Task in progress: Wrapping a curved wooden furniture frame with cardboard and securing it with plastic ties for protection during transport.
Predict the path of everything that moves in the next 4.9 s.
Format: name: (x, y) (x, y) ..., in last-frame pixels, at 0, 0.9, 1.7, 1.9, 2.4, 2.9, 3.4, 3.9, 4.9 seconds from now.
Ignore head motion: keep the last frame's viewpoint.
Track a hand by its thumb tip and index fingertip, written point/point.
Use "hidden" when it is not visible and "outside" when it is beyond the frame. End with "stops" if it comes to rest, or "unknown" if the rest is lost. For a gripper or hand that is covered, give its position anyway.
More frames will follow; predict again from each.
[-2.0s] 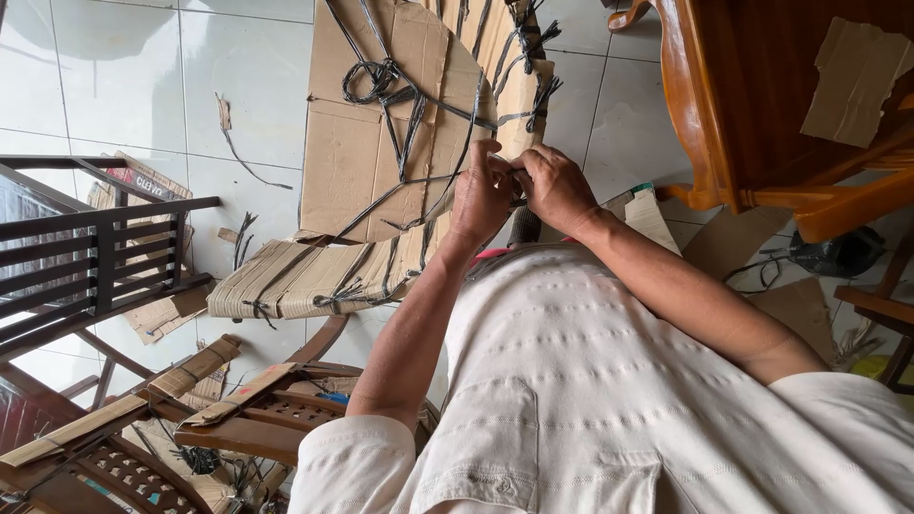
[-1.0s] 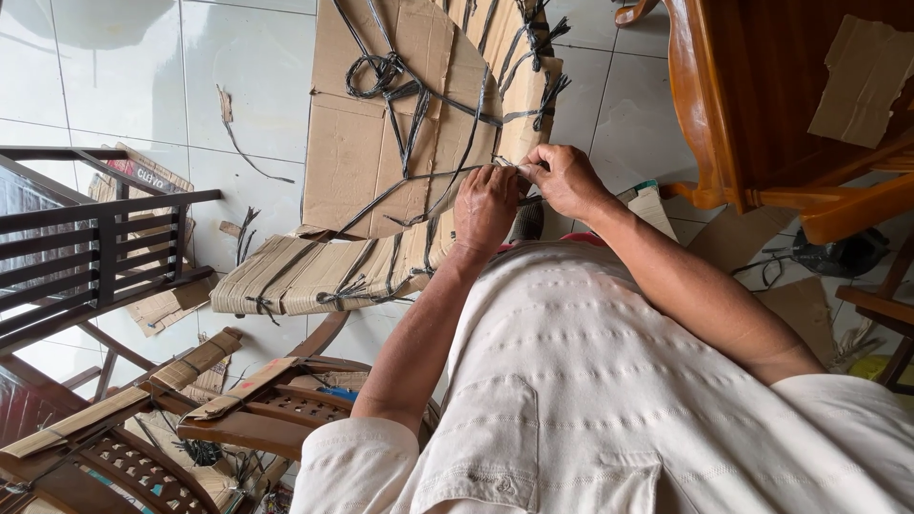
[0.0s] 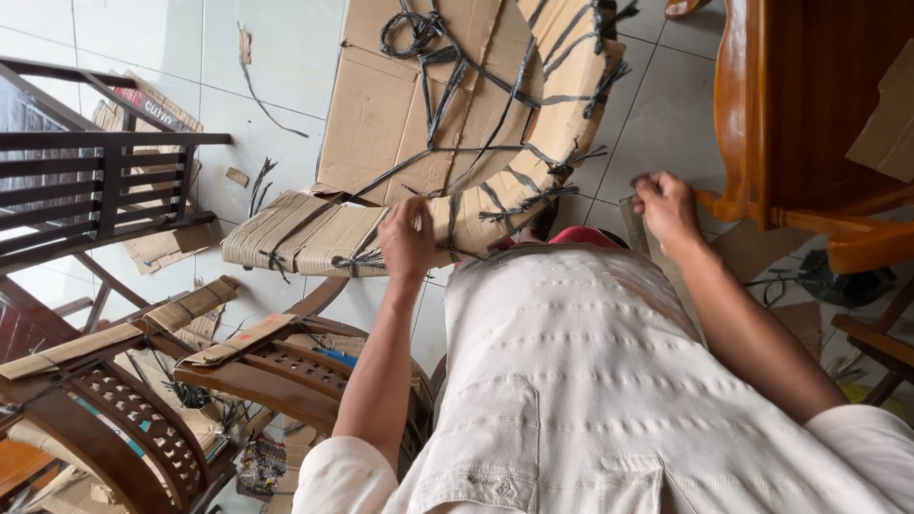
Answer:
black plastic tie strip: (503, 117) (503, 117) (503, 117) (496, 114) (430, 98) (460, 1) outside (520, 55) (370, 146)
left hand: (425, 210)/(427, 201) (392, 219)/(392, 218) (386, 226)/(380, 221) (381, 226)/(375, 221) (381, 224)/(378, 219) (384, 223)/(384, 221) (389, 218)/(387, 219) (385, 213)/(385, 214) (458, 150)/(463, 160)
right hand: (641, 181)/(636, 184) (520, 139)/(523, 140) (510, 151)/(505, 149) (499, 165)/(497, 159) (441, 112)/(433, 110) (481, 8)/outside (590, 2)/outside (548, 66)/(547, 37) (369, 150)/(360, 95)

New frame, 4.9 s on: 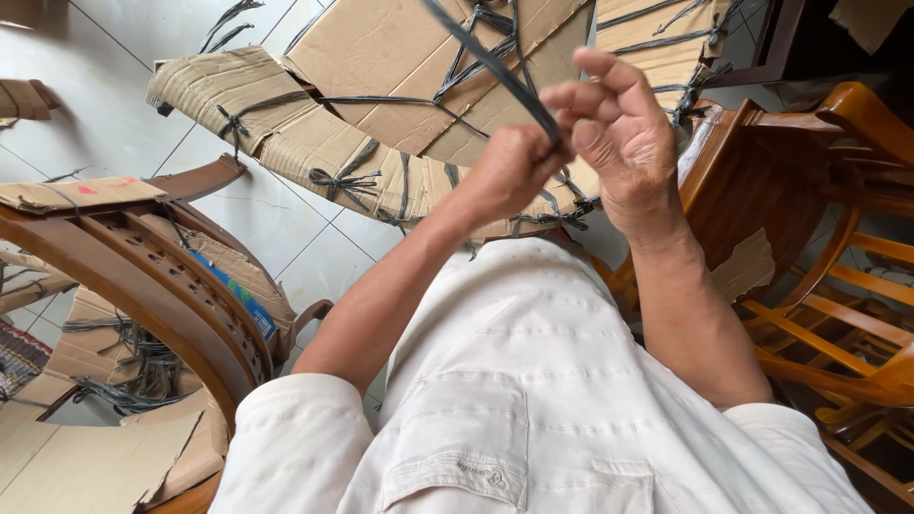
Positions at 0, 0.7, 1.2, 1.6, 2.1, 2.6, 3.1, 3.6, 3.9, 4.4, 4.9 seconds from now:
black plastic tie strip: (540, 111) (481, 133) (395, 80) (423, 143) (432, 143) (437, 134) (436, 145) (432, 152) (430, 152) (412, 144) (405, 199)
left hand: (568, 156)/(565, 167) (485, 119)/(505, 137) (402, 79)/(415, 57) (429, 152)/(415, 160) (432, 155)/(417, 163) (430, 151)/(418, 160) (435, 156)/(417, 164) (423, 168)/(410, 166) (409, 166)/(405, 169) (398, 155)/(393, 157) (423, 153)/(398, 159)
right hand: (574, 127)/(578, 58) (518, 150)/(508, 155) (628, 163)/(614, 156) (630, 237)/(621, 227) (578, 282)/(569, 273) (495, 293)/(489, 286) (435, 259)/(447, 255) (412, 232)/(418, 231) (403, 234)/(405, 236) (414, 250)/(431, 241) (406, 228)/(392, 235)

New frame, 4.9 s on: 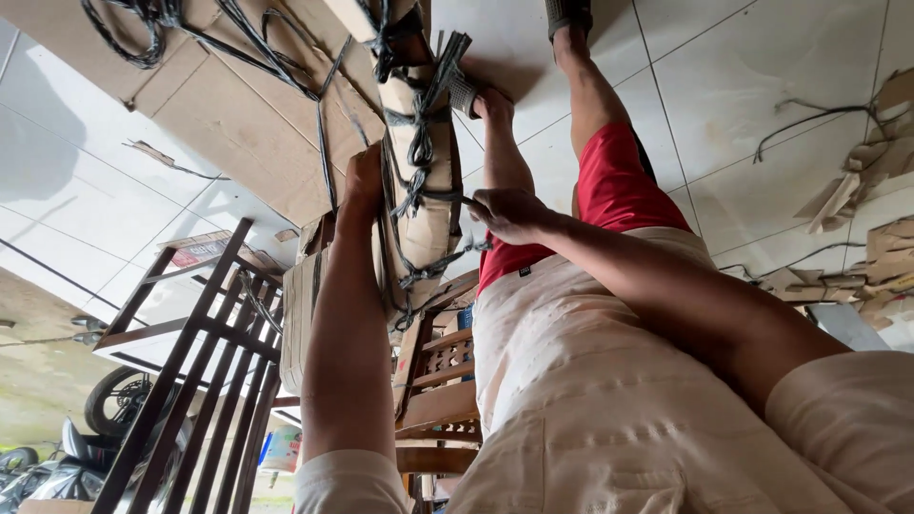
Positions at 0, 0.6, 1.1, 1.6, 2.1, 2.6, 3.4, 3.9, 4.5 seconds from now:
black plastic tie strip: (436, 196) (407, 236) (389, 319) (377, 343) (387, 325) (412, 296) (384, 292) (359, 301) (349, 276)
left hand: (386, 140)/(396, 164) (340, 216)/(349, 206) (334, 285)/(340, 270) (379, 319)/(386, 294) (416, 313)/(416, 310) (424, 305)/(421, 304) (383, 259)/(398, 265) (358, 284)/(392, 290) (346, 267)/(370, 273)
right hand: (469, 213)/(477, 223) (490, 253)/(501, 262) (449, 303)/(469, 310) (386, 373)/(418, 370) (368, 348)/(387, 345) (427, 302)/(410, 301) (390, 341)/(375, 319) (385, 322)/(361, 322) (378, 307)/(371, 295)

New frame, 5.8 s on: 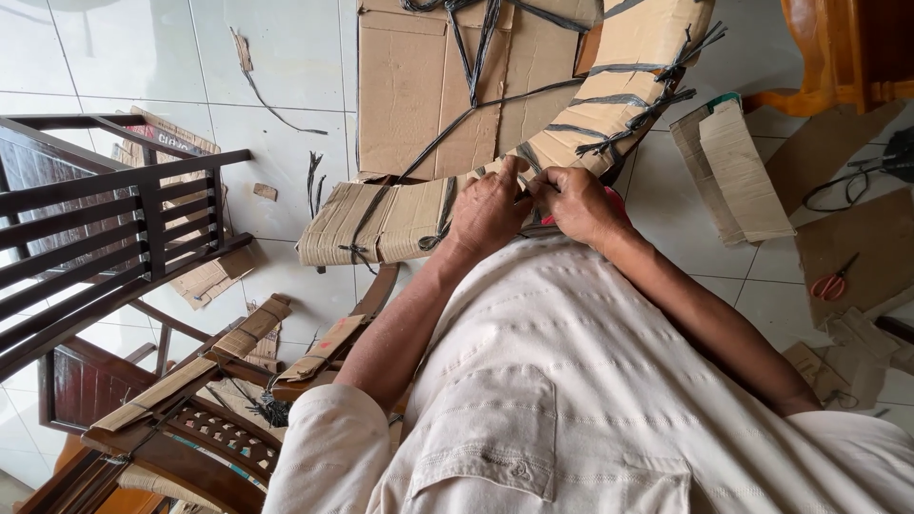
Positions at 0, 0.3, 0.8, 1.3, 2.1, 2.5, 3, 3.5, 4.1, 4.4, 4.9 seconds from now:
black plastic tie strip: (526, 186) (529, 190) (528, 201) (531, 210) (531, 195) (529, 194) (522, 186) stops
left hand: (530, 202)/(525, 172) (515, 198)/(514, 203) (502, 196)/(500, 200) (511, 201)/(517, 204) (535, 209)/(528, 211) (537, 204)/(529, 207) (527, 194)/(523, 198) (523, 184)/(519, 191) (523, 210)/(514, 184) stops
right hand: (537, 187)/(529, 196) (540, 190)/(533, 198) (557, 209)/(560, 217) (568, 231)/(570, 240) (549, 203)/(533, 181) (544, 201)/(533, 198) (536, 197)/(523, 179) (535, 194)/(536, 199) (529, 192)/(533, 193) (530, 196)/(530, 195) (537, 202)/(533, 201)

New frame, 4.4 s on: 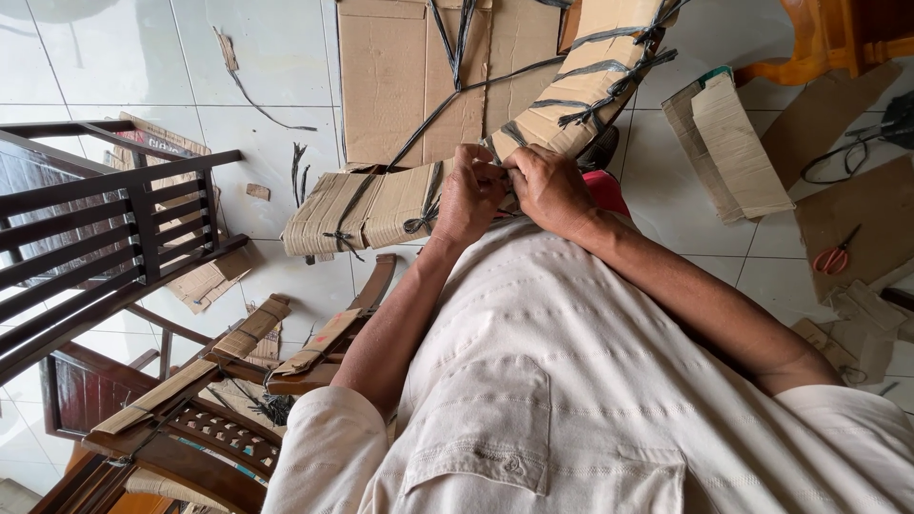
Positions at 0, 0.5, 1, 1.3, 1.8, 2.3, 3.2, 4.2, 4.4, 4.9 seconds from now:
curved-back wooden chair: (311, 360) (311, 360) (311, 360) (311, 360) (311, 360) (311, 360) (311, 360) (415, 461) (424, 476) (424, 506)
left hand: (503, 188)/(490, 160) (500, 185)/(491, 160) (494, 178)/(492, 180) (503, 186)/(498, 179) (496, 188)/(493, 186) (488, 199)/(486, 195) (414, 227)/(396, 212) (444, 386)/(432, 398) (444, 387)/(435, 398) (422, 429)/(424, 408)
right hand: (511, 172)/(511, 171) (519, 179)/(514, 177) (512, 174)/(510, 177) (509, 174)/(511, 178) (505, 171)/(512, 168) (518, 160)/(532, 161) (534, 148)/(534, 135) (530, 161)/(518, 135) (532, 157)/(522, 133) (540, 142)/(537, 126)

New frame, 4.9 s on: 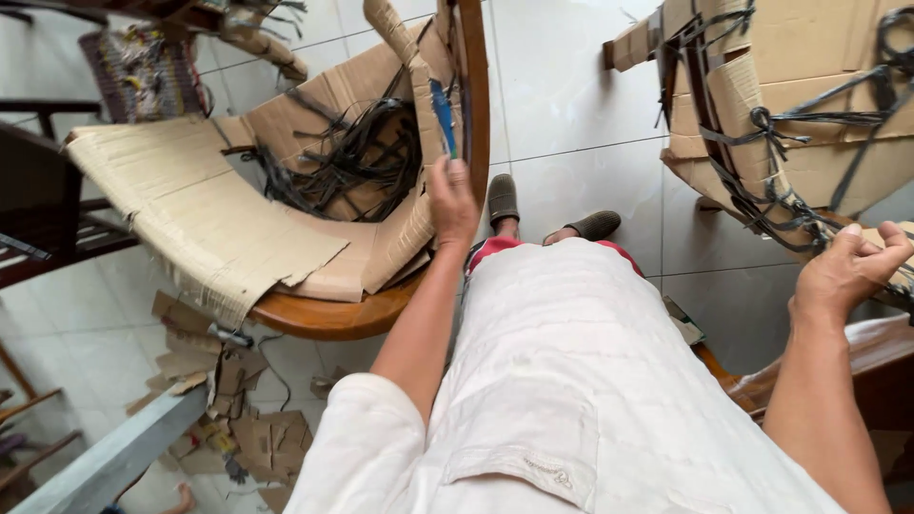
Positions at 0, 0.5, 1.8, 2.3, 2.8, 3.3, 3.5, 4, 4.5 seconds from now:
curved-back wooden chair: (364, 193) (367, 194) (336, 228) stops
bent cardboard strip: (368, 254) (349, 248) (346, 251) (373, 227) (375, 232) (354, 285) (359, 291) (346, 299) (304, 321)
wide cardboard sheet: (193, 214) (193, 214) (476, 118) (471, 154) (470, 173) (481, 168) (482, 188) (439, 150) (439, 150)
left hand: (456, 164)/(455, 156) (425, 195)/(420, 194) (495, 204)/(455, 165) (353, 249)/(315, 269) (335, 259)/(333, 259) (303, 324)/(306, 332) (304, 322)/(304, 333) (301, 317)/(299, 326) (304, 335)/(244, 347)
right hand: (861, 231)/(881, 225) (748, 230)/(772, 212) (473, 136)/(491, 126) (470, 138)/(486, 126) (469, 139)/(482, 126) (478, 136)/(491, 125) (479, 131)/(497, 123) (439, 270)/(417, 235) (418, 306)/(417, 265)

